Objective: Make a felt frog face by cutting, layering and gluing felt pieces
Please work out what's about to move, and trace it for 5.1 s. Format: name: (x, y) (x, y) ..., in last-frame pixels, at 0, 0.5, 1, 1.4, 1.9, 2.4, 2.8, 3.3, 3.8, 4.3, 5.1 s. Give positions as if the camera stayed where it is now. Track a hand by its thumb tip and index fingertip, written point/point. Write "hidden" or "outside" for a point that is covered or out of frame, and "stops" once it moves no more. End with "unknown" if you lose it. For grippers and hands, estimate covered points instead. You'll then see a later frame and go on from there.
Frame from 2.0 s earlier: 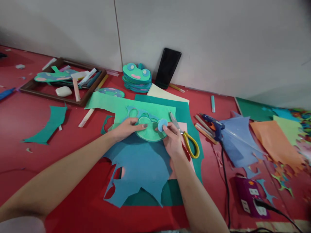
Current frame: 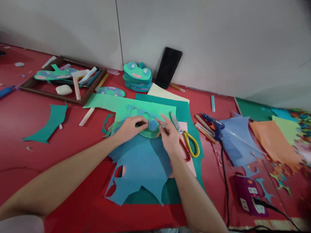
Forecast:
green felt frog face: (150, 131) (150, 131) (150, 131) (150, 131) (150, 131) (150, 127) (150, 124) (150, 125) (151, 126) stops
blue felt circle: (153, 126) (152, 126) (151, 126) (149, 123) (144, 124) (143, 120) (141, 118) (141, 119) stops
blue felt circle: (154, 126) (153, 126) (153, 126) (155, 126) (157, 126) (158, 124) (158, 122) (159, 122) (162, 123) stops
left hand: (149, 125)/(147, 126) (149, 127)/(147, 127) (148, 125)/(148, 126) (146, 122)/(144, 124) (142, 123)/(140, 121) (144, 120)/(142, 117) (143, 117)/(140, 114) (144, 117)/(140, 114) (145, 118)/(141, 115) stops
right hand: (161, 126)/(158, 118) (157, 126)/(157, 127) (158, 125)/(156, 128) unknown

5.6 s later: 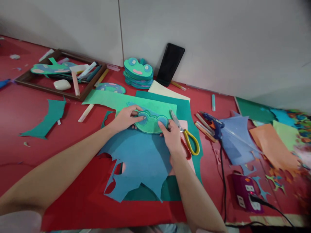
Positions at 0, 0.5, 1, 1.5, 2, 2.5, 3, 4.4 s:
left hand: (145, 117)/(142, 113) (148, 121)/(142, 120) (147, 122)/(141, 122) (147, 119)/(140, 121) (147, 118)/(137, 121) (146, 118)/(139, 121) (146, 119)/(143, 121) (147, 117)/(143, 119)
right hand: (159, 122)/(163, 127) (162, 120)/(166, 127) (161, 121)/(165, 127) (161, 121)/(165, 127) (160, 122)/(164, 128) (160, 121)/(164, 128) (163, 120)/(165, 128) (172, 118)/(166, 122)

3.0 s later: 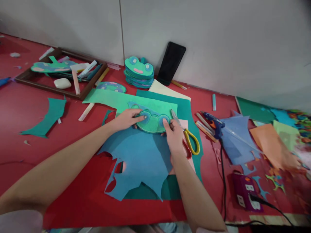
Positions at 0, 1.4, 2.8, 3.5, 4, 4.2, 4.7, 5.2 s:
right hand: (164, 119)/(166, 127) (173, 117)/(167, 122) (164, 120)/(164, 124) (165, 120)/(164, 125) (164, 120)/(166, 126) (164, 120)/(167, 126) (165, 120)/(166, 131) (162, 123)/(165, 129)

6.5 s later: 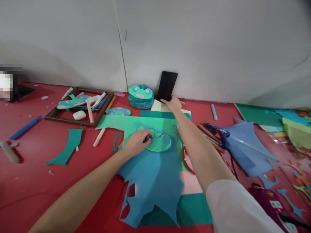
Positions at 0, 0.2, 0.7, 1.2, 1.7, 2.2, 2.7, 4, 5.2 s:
blue felt sheet with cutouts: (153, 177) (153, 177) (153, 177) (153, 177) (151, 176) (150, 176) (151, 177) (152, 176) (158, 174)
red and yellow scissors: (183, 146) (183, 146) (183, 146) (183, 146) (190, 149) (194, 151) (201, 156) (204, 170) (204, 170)
left hand: (149, 138)/(152, 139) (149, 138)/(152, 139) (148, 139)/(152, 138) (148, 139)/(150, 136) (133, 141)/(130, 139) (133, 143)/(131, 142) (132, 146)/(130, 147) (133, 144)/(133, 143) (163, 165)/(165, 149)

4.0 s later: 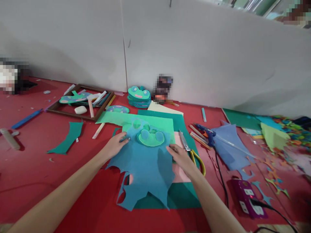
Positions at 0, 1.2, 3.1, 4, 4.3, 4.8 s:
blue felt sheet with cutouts: (145, 165) (151, 164) stops
blue hot glue gun: (208, 133) (208, 133) (227, 128) (189, 134) (189, 135) (185, 136)
left hand: (129, 138)/(129, 137) (156, 156)/(158, 142) unknown
right hand: (167, 146)/(167, 148) (173, 150)/(175, 150) (225, 133)/(229, 134) (181, 141)/(191, 137) (180, 141)/(189, 140) (178, 143)/(187, 141)

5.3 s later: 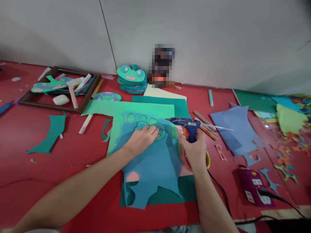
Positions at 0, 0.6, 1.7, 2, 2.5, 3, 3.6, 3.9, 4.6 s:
blue felt circle: (159, 130) (154, 133) (150, 132) stops
blue hot glue gun: (188, 126) (186, 125) (173, 129) (173, 129) (173, 129) (175, 129) (179, 129) (178, 128) (175, 129)
left hand: (157, 135)/(157, 130) (149, 132)/(147, 134) (146, 132)/(146, 133) stops
right hand: (180, 132)/(189, 130) (178, 134)/(188, 131) (172, 139)/(179, 132) (173, 139)/(178, 133) (173, 139)/(178, 132) (177, 140)/(180, 133) (182, 139)/(185, 134) (181, 139)/(184, 133) (178, 140)/(181, 134)

